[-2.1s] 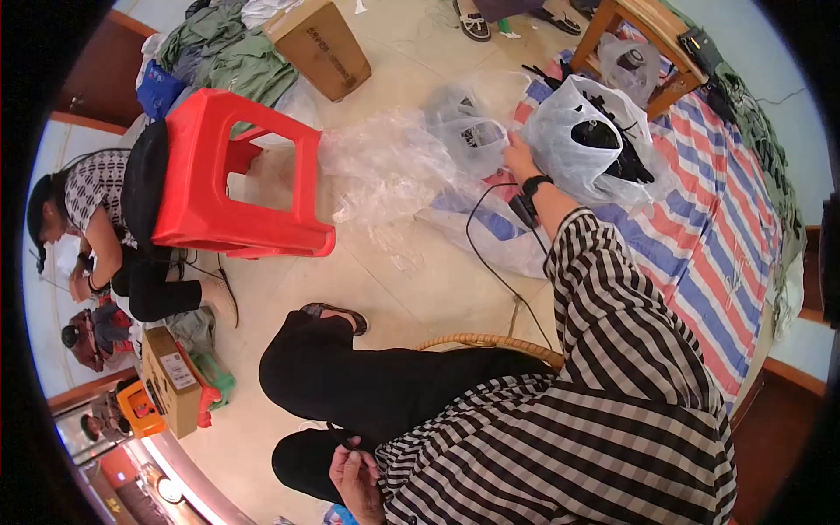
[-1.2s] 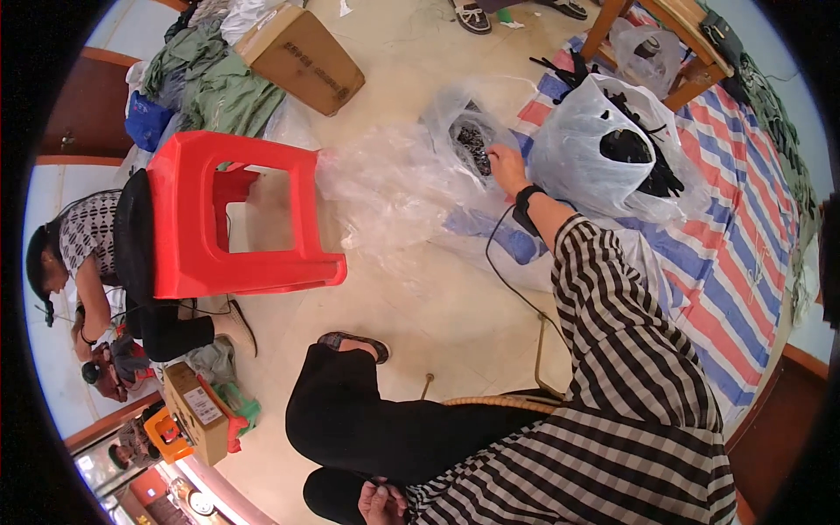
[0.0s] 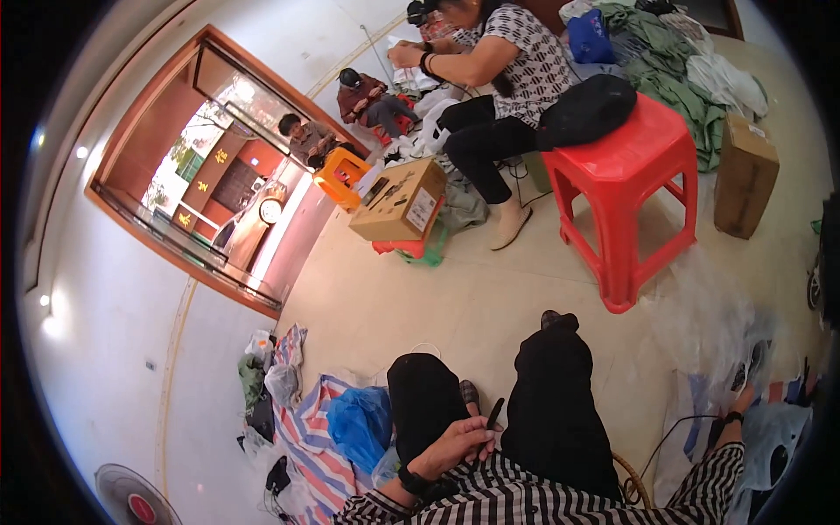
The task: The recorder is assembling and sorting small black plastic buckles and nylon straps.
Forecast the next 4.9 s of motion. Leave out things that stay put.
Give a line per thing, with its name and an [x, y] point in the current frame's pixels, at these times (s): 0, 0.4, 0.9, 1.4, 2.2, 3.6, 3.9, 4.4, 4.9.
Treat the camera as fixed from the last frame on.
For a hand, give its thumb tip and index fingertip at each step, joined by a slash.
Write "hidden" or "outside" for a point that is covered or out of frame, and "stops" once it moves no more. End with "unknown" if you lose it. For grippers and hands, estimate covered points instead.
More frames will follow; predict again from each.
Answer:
black nylon strap: [493, 416] [493, 415] [461, 412] [445, 437] [399, 449] [394, 460] [400, 455] [398, 451] [433, 451]
small metal buckle: hidden hidden [728, 352] [494, 448] [441, 473] [451, 475] [442, 481] [441, 478] [464, 447]
left hand: [492, 433]/[500, 431] [490, 433]/[497, 433] [456, 428]/[480, 420] [446, 464]/[476, 448] [426, 472]/[436, 476] [424, 474]/[436, 473] [429, 477]/[443, 483] [428, 472]/[439, 481] [453, 476]/[483, 463]
right hand: [747, 379]/[742, 378] [763, 391]/[767, 392] [737, 354]/[738, 340] [502, 449]/[498, 435] [450, 465]/[441, 461] [460, 471]/[451, 470] [460, 474]/[440, 483] [449, 487]/[437, 464] [480, 453]/[461, 443]

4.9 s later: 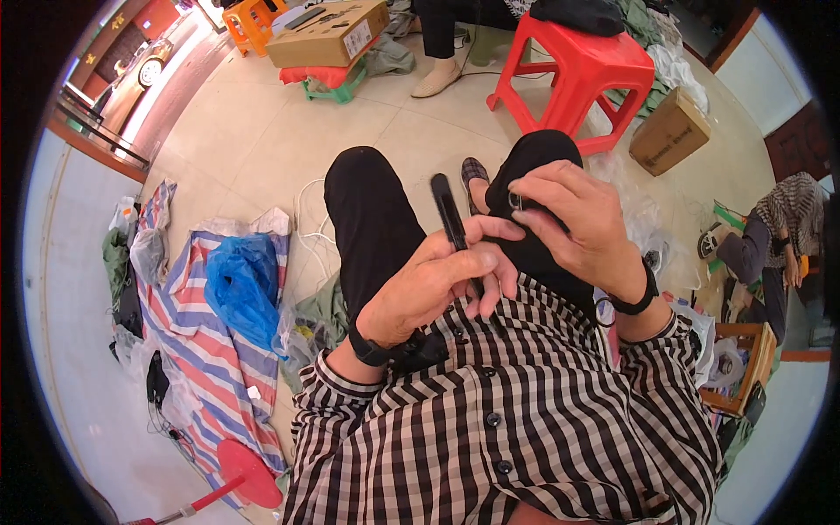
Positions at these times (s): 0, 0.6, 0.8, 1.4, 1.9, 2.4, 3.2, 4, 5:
black nylon strap: [451, 223] [500, 258] [512, 238] [523, 233] [524, 243] [520, 249] [518, 239] [509, 242] [537, 274]
small metal buckle: [516, 201] [525, 232] [542, 221] [571, 224] [545, 223] [530, 241] [512, 248] [517, 242] [526, 271]
left hand: [496, 247]/[517, 236] [522, 284]/[544, 288] [501, 255]/[510, 258] [499, 248]/[505, 257] [503, 255]/[508, 265] [500, 255]/[512, 270] [504, 252]/[512, 262] [483, 232]/[504, 233] [506, 259]/[513, 281]
right hand: [528, 213]/[525, 187] [536, 239]/[520, 222] [549, 228]/[535, 210] [572, 240]/[566, 207] [550, 234]/[534, 207] [536, 249]/[521, 224] [521, 258]/[520, 234] [525, 251]/[523, 226] [533, 280]/[533, 255]

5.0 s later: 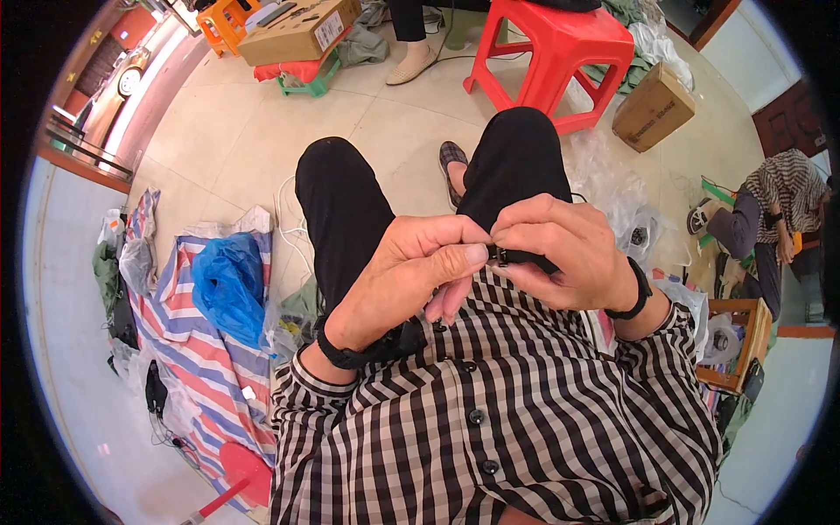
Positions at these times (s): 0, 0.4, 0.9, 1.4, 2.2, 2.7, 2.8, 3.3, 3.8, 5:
black nylon strap: [512, 257] [509, 262] [474, 248] [439, 196] [469, 138] [465, 100] [471, 123] [444, 63] [525, 123] [297, 191]
small metal buckle: [500, 255] [509, 262] [483, 255] [470, 207] [529, 171] [534, 140] [537, 162] [532, 84] [472, 126] [365, 207]
left hand: [477, 243]/[486, 266] [478, 249]/[481, 274] [439, 244]/[423, 277] [374, 185]/[374, 229] [350, 117]/[331, 182] [331, 44]/[351, 160] [334, 48]/[334, 168] outside/[311, 121] [416, 97]/[382, 176] [167, 214]/[259, 281]
right hand: [510, 264]/[505, 237] [504, 267]/[509, 242] [483, 247]/[486, 234] [449, 216]/[483, 178] [474, 185]/[578, 130] [476, 163]/[581, 86] [478, 168]/[586, 110] [497, 121]/[574, 33] [475, 145]/[493, 52] [370, 187]/[339, 148]

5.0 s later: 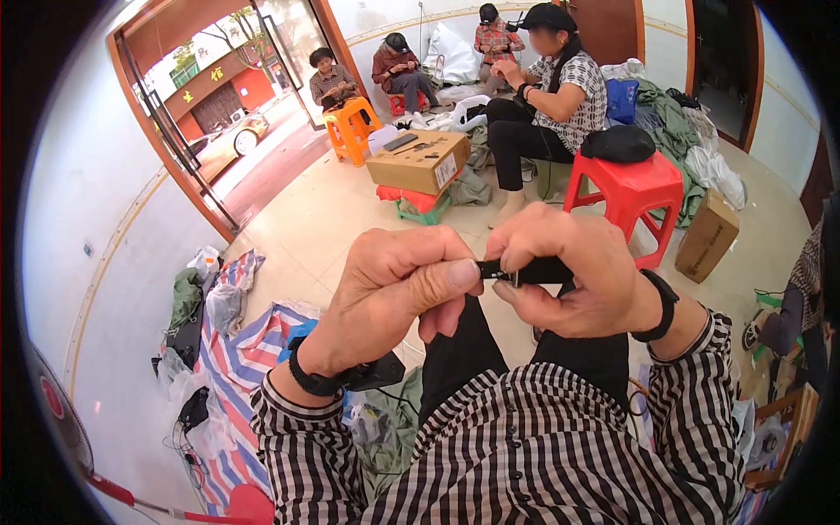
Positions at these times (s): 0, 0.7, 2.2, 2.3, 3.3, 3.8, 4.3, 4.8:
black nylon strap: [496, 270] [494, 276] [479, 261] [477, 261] [435, 260] [452, 275] [452, 297] [443, 311]
small metal buckle: [512, 277] [513, 281] [501, 260] [501, 260] [463, 270] [465, 277] [465, 299] [457, 318]
left hand: [470, 263]/[470, 296] [465, 270]/[463, 298] [447, 260]/[459, 288] [445, 259]/[459, 287] [408, 256]/[411, 268] [436, 274]/[435, 284] [441, 306]/[436, 305] [438, 313]/[436, 309]
right hand: [508, 278]/[514, 261] [508, 289]/[517, 263] [493, 284]/[501, 242] [493, 284]/[501, 240] [470, 283]/[474, 256] [474, 288]/[477, 260] [475, 312]/[476, 283] [478, 328]/[472, 299]

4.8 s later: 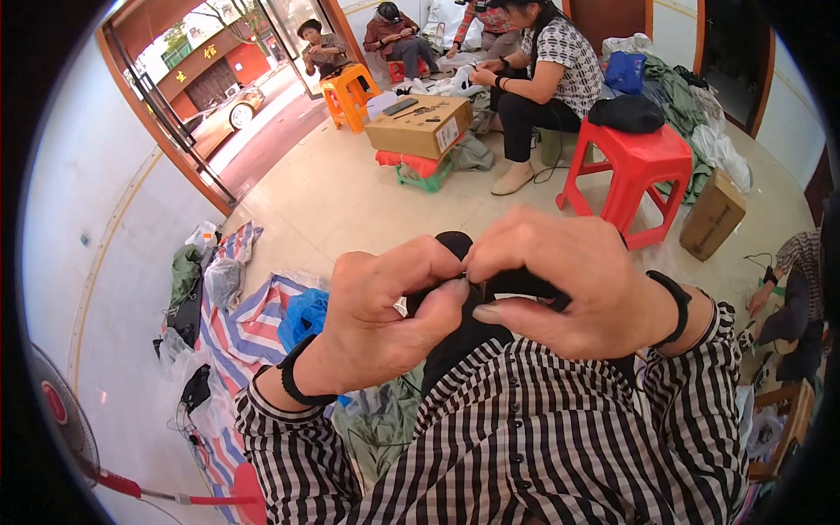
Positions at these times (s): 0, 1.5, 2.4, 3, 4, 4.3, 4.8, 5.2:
black nylon strap: [462, 283] [486, 314] [501, 324] [496, 303] [538, 318] [558, 313] [576, 316] [568, 325]
small metal buckle: [478, 291] [492, 318] [506, 331] hidden [526, 308] [546, 312] [578, 318] [572, 330]
left hand: [455, 285]/[454, 281] [473, 325]/[470, 330] [490, 328]/[485, 334] [477, 303]/[484, 307] [508, 309]/[512, 314] [538, 316]/[536, 320] [560, 318]/[557, 324] [557, 329]/[552, 332]
right hand: [500, 302]/[498, 270] [506, 328]/[501, 304] [519, 327]/[515, 308] [510, 325]/[505, 299] [543, 338]/[548, 310] [562, 332]/[566, 304] [573, 332]/[582, 300] [568, 341]/[578, 310]

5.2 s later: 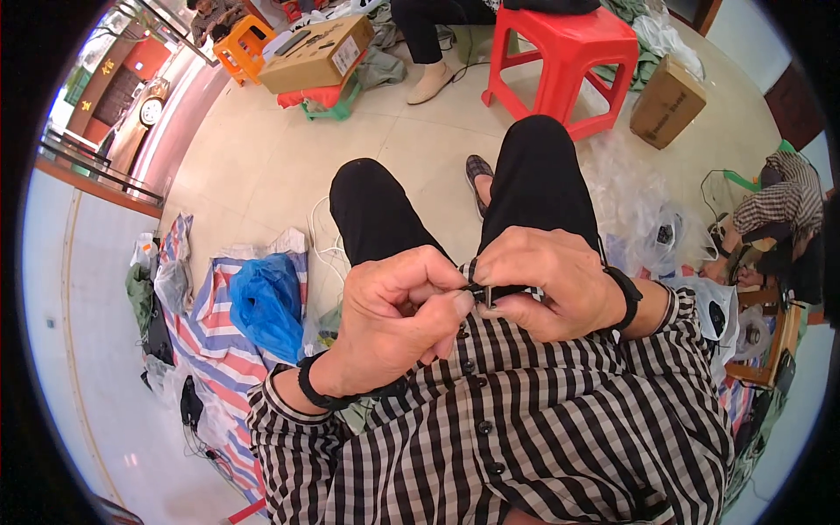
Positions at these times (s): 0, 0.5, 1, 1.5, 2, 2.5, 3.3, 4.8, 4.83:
black nylon strap: [478, 290] [464, 307] [466, 308] [484, 298] [506, 330] [487, 317] [480, 291] [458, 281] [459, 280]
small metal buckle: [486, 297] [477, 312] [474, 310] [487, 301] [511, 332] [493, 321] [484, 291] [465, 283] [465, 283]
left hand: [463, 297]/[456, 302] [451, 301]/[446, 302] [458, 309]/[461, 308] [466, 311]/[477, 284] [479, 333]/[488, 319] [446, 323]/[465, 315] [452, 291]/[461, 308] [451, 287]/[445, 289] [451, 285]/[446, 288]
right hand: [485, 307]/[486, 274] [492, 310]/[483, 293] [481, 315]/[486, 297] [486, 302]/[495, 282] [514, 327]/[532, 326] [491, 332]/[495, 303] [481, 308]/[477, 270] [484, 287]/[475, 268] [483, 283]/[475, 266]

